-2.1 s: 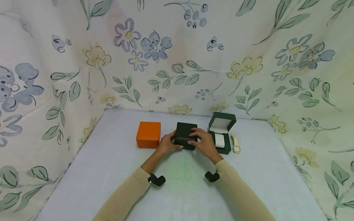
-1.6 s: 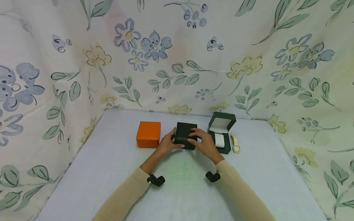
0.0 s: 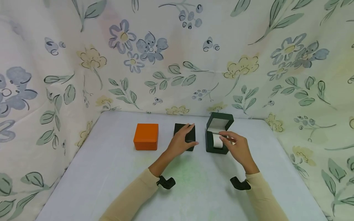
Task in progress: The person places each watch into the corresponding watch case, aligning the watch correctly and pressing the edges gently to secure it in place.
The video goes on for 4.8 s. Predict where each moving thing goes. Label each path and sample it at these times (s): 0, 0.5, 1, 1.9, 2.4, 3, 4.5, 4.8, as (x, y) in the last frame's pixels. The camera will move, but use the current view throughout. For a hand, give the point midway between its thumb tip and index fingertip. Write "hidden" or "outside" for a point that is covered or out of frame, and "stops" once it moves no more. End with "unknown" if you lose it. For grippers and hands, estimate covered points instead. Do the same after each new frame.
gold wristwatch: (234, 147) (234, 147) (234, 147) (234, 145) (234, 145) (235, 145) (239, 137) (239, 136)
left hand: (196, 133) (204, 133) (209, 137) (217, 139) (218, 140) (216, 142) (217, 141) (218, 138)
right hand: (220, 136) (232, 134) (240, 136) (235, 148) (235, 149) (235, 149) (238, 138) (239, 136)

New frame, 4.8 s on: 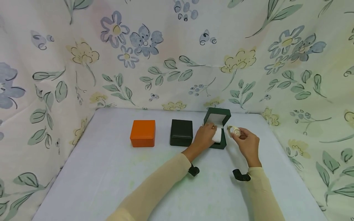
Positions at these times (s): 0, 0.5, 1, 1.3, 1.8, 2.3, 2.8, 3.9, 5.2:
gold wristwatch: (236, 131) (236, 130) (233, 129) (228, 128) (217, 127) (206, 128) (200, 127) (197, 131) (195, 135)
white watch cushion: (217, 135) (218, 134) (217, 134) (214, 134) (205, 130) (199, 129) (192, 128) (191, 131) (193, 134)
left hand: (216, 134) (217, 133) (217, 134) (214, 133) (204, 130) (199, 129) (191, 127) (189, 129) (190, 134)
right hand: (236, 132) (236, 129) (233, 128) (227, 126) (215, 126) (204, 127) (201, 130) (196, 132) (196, 135)

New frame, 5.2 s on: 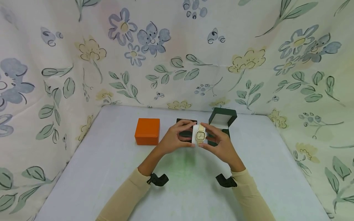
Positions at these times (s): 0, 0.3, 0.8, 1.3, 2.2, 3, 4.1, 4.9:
gold wristwatch: (200, 135) (201, 135) (203, 135) (207, 134) (218, 132) (222, 132) stops
white watch cushion: (199, 134) (199, 135) (200, 135) (205, 135) (217, 134) (221, 134) stops
left hand: (195, 134) (196, 134) (197, 135) (202, 135) (214, 133) (219, 133) stops
right hand: (201, 135) (201, 135) (202, 135) (208, 136) (221, 135) stops

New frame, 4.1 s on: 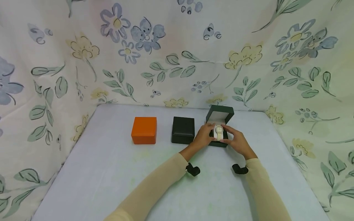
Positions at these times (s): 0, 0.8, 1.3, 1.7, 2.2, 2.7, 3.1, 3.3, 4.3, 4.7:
left hand: (216, 131) (216, 132) (216, 131) (212, 130) (209, 132) stops
right hand: (221, 133) (221, 134) (222, 133) (229, 125) (234, 104) (226, 104) (223, 108) (224, 109) (224, 113) (224, 116)

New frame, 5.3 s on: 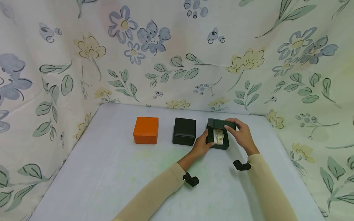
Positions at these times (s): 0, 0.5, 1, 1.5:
right hand: (226, 124) (225, 130) (223, 136) (222, 140)

